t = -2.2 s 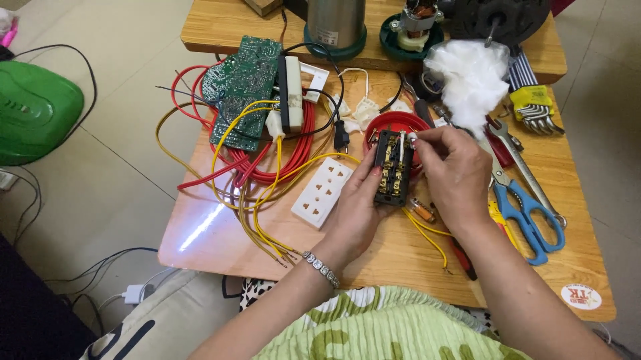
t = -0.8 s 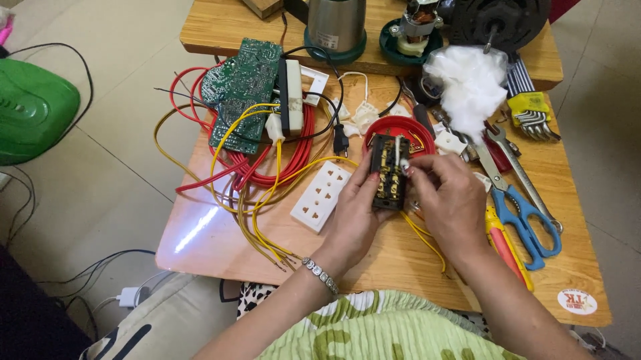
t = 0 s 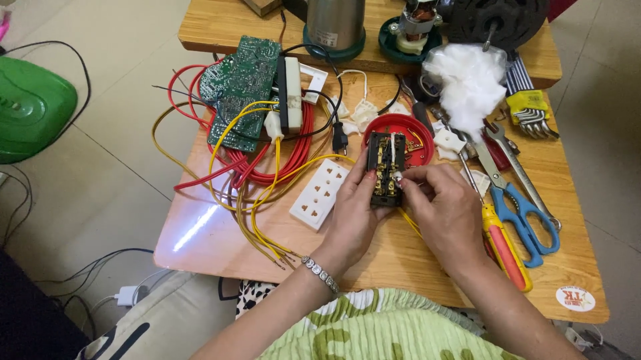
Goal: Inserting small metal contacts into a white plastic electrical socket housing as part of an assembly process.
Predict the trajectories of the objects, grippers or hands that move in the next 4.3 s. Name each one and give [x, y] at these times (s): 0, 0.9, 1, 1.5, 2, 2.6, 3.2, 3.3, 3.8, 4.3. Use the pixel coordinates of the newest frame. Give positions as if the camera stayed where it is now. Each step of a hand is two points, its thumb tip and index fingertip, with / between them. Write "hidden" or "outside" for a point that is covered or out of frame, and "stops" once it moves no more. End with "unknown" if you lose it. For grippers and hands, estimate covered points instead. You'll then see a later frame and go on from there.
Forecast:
black socket base with brass contacts: [387, 169] [386, 169] [385, 169] [382, 165] [380, 166] [382, 162] [381, 157] [383, 158] [386, 157] [389, 155]
small white cotton wad: [398, 177] [400, 181] [399, 183] [396, 196] [393, 198] [398, 190] [403, 176] [405, 174] stops
left hand: [372, 173]/[366, 149] [372, 171]/[365, 147] [372, 171]/[365, 147] [370, 169]/[363, 145] [367, 169]/[362, 145] [369, 166]/[367, 143] [356, 159]/[363, 142] [362, 161]/[368, 142] [365, 162]/[376, 148] [375, 164]/[388, 158]
right hand: [405, 187]/[404, 178] [408, 190]/[408, 182] [406, 192]/[408, 184] [401, 204]/[404, 199] [398, 207]/[401, 202] [403, 196]/[405, 190] [410, 184]/[411, 180] [412, 182]/[414, 176] [406, 176]/[405, 170] [409, 181]/[411, 174]

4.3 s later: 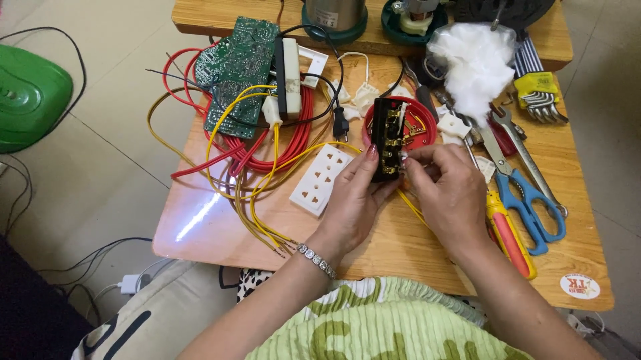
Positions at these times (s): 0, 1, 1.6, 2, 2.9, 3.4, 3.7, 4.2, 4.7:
black socket base with brass contacts: [389, 140] [382, 135] [380, 138] [380, 136] [377, 138] [379, 137] [378, 135] [390, 130] [407, 118]
small white cotton wad: [404, 156] [387, 151] [395, 174] [397, 170] [393, 169] [393, 172] [380, 177] [407, 167] [417, 153]
left hand: [374, 149]/[387, 143] [382, 153]/[380, 130] [376, 150]/[376, 130] [376, 148]/[375, 130] [370, 147]/[373, 131] [372, 146]/[372, 127] [372, 146]/[373, 129] [374, 142]/[391, 124] [390, 130]/[404, 116]
right hand: [409, 166]/[411, 159] [393, 160]/[393, 151] [403, 180]/[404, 172] [406, 176]/[407, 167] [397, 178]/[398, 172] [398, 182]/[400, 175] [385, 185]/[386, 176] [410, 180]/[416, 169] [417, 163]/[426, 150]

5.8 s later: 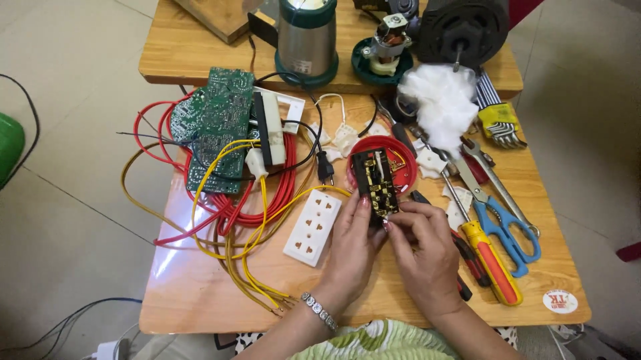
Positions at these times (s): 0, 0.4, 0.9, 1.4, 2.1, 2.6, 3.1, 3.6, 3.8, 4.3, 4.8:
black socket base with brass contacts: [376, 185] [373, 189] [373, 189] [369, 190] [370, 196] [378, 196] [386, 197] [392, 204] [391, 204] [395, 209] [401, 206]
small white cotton wad: [386, 222] [382, 224] [384, 223] [389, 216] [400, 206] [395, 205] [404, 202] [409, 193] [407, 195] [413, 192] [417, 192]
left hand: [364, 202]/[376, 183] [362, 207]/[373, 190] [362, 207]/[372, 190] [363, 209]/[374, 193] [359, 207]/[363, 192] [365, 209]/[363, 187] [369, 211]/[372, 188] [374, 212]/[382, 194] [376, 213]/[385, 193] [378, 216]/[387, 197] [397, 221]/[398, 199]
right hand: [391, 229]/[392, 219] [389, 234]/[388, 225] [391, 233]/[391, 222] [397, 224]/[398, 215] [403, 212]/[405, 208] [400, 212]/[401, 205] [407, 209]/[409, 204] [416, 200]/[419, 195] [414, 201]/[417, 195] [421, 197]/[422, 191] [421, 199]/[423, 193]

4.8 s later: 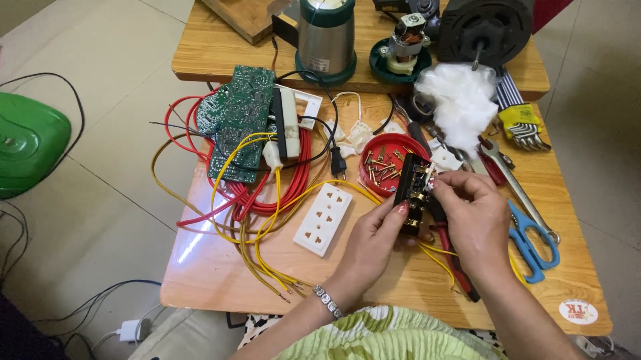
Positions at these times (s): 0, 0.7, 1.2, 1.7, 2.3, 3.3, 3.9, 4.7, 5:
black socket base with brass contacts: [414, 193] [409, 195] [409, 194] [410, 192] [401, 193] [411, 198] [415, 201] [416, 200] [422, 206]
small white cotton wad: [431, 182] [425, 185] [424, 183] [426, 182] [437, 175] [443, 170] [449, 174] [444, 176] [443, 174]
left hand: [408, 206]/[411, 188] [398, 203]/[407, 188] [394, 198]/[409, 188] [393, 203]/[405, 190] [399, 208]/[379, 172] [390, 201]/[403, 180] [391, 202]/[406, 181] [391, 202]/[403, 180] [396, 206]/[408, 184]
right hand: [434, 189]/[437, 184] [432, 193]/[430, 182] [432, 190]/[431, 181] [433, 190]/[432, 181] [445, 183]/[443, 175] [455, 173]/[451, 168] [460, 177]/[455, 174] [456, 180]/[450, 173] [453, 179]/[449, 170]

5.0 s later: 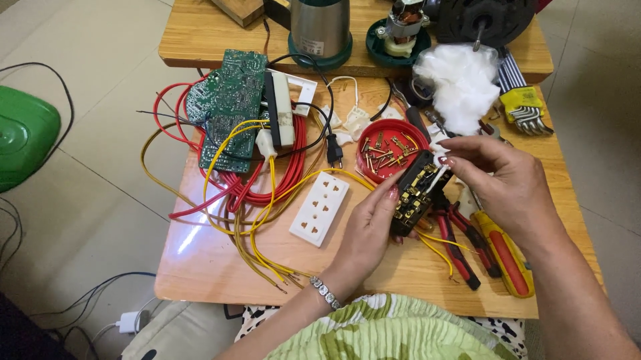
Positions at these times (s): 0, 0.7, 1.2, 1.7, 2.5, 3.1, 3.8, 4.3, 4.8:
black socket base with brass contacts: [418, 193] [423, 201] [409, 201] [410, 177] [391, 166] [387, 169] [393, 171] [393, 168] [389, 166]
small white cotton wad: [440, 160] [433, 156] [409, 165] [415, 147] [386, 177] [382, 191] [388, 178] stops
left hand: [391, 194]/[403, 171] [403, 202]/[416, 177] [391, 197]/[408, 168] [409, 211]/[398, 159] [381, 193]/[382, 164] [374, 182]/[378, 155] [379, 185]/[383, 161] [390, 188]/[387, 156] [389, 190]/[382, 157]
right hand: [450, 164]/[445, 156] [444, 158]/[445, 153] [418, 168]/[420, 164] [429, 153]/[431, 150] [395, 184]/[396, 182] [387, 195]/[388, 192] [395, 183]/[399, 179] [398, 182]/[401, 177] [396, 187]/[400, 184]

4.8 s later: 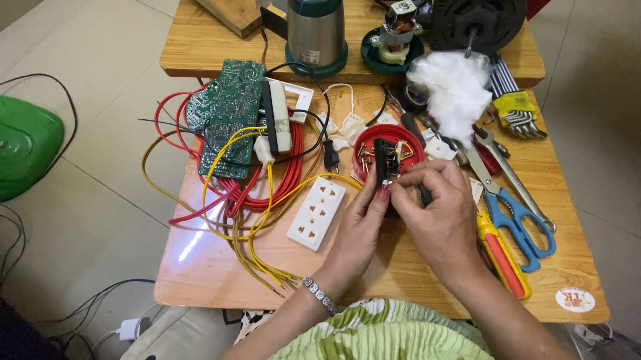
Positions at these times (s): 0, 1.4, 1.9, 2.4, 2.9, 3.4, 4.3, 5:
black socket base with brass contacts: [387, 170] [380, 175] [373, 182] [375, 179] [374, 179] [383, 187] [390, 195] [394, 201]
small white cotton wad: [387, 184] [370, 200] [371, 216] [385, 208] [395, 205] [400, 190] [410, 176] [424, 165]
left hand: [386, 194]/[379, 162] [356, 181]/[398, 176] [348, 181]/[371, 155] [360, 183]/[370, 156] [367, 191]/[354, 160] [405, 201]/[366, 157] [401, 206]/[372, 166] [402, 210]/[384, 170]
right hand: [393, 191]/[398, 188] [377, 201]/[380, 197] [381, 224]/[384, 217] [396, 217]/[398, 208] [404, 212]/[406, 205] [406, 199]/[406, 195] [416, 184]/[417, 173] [432, 174]/[432, 166]

